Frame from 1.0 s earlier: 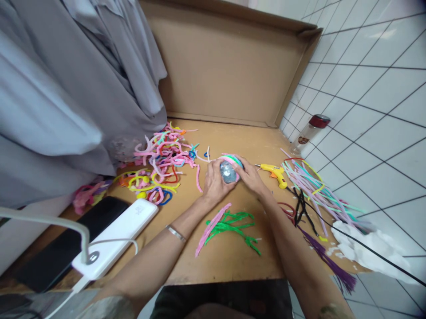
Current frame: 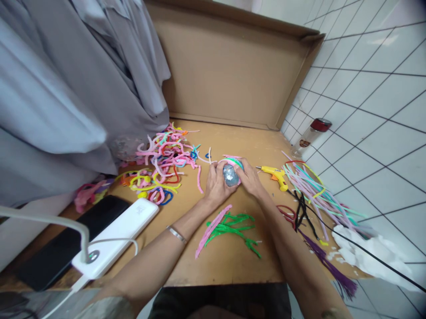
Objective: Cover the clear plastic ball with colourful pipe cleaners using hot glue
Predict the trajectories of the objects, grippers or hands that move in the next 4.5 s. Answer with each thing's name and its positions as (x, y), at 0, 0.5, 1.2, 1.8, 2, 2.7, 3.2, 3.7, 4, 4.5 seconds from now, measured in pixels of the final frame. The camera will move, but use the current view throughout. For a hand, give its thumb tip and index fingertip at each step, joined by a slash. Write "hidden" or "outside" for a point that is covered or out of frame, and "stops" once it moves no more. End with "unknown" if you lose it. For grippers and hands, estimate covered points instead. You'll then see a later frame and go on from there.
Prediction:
left hand: (237, 182)/(228, 162) (237, 182)/(227, 163) (237, 182)/(227, 162) (237, 182)/(228, 163) (239, 183)/(229, 163) (239, 184)/(229, 162) (240, 185)/(228, 159) (227, 171)/(221, 162) (228, 168)/(223, 164) (230, 172)/(229, 162)
right hand: (235, 166)/(231, 159) (235, 174)/(230, 158) (238, 173)/(229, 159) (233, 169)/(231, 159) (235, 168)/(232, 158) (237, 167)/(233, 159) (237, 167)/(240, 155) (245, 160)/(244, 160) (243, 162)/(243, 161) (240, 165)/(242, 159)

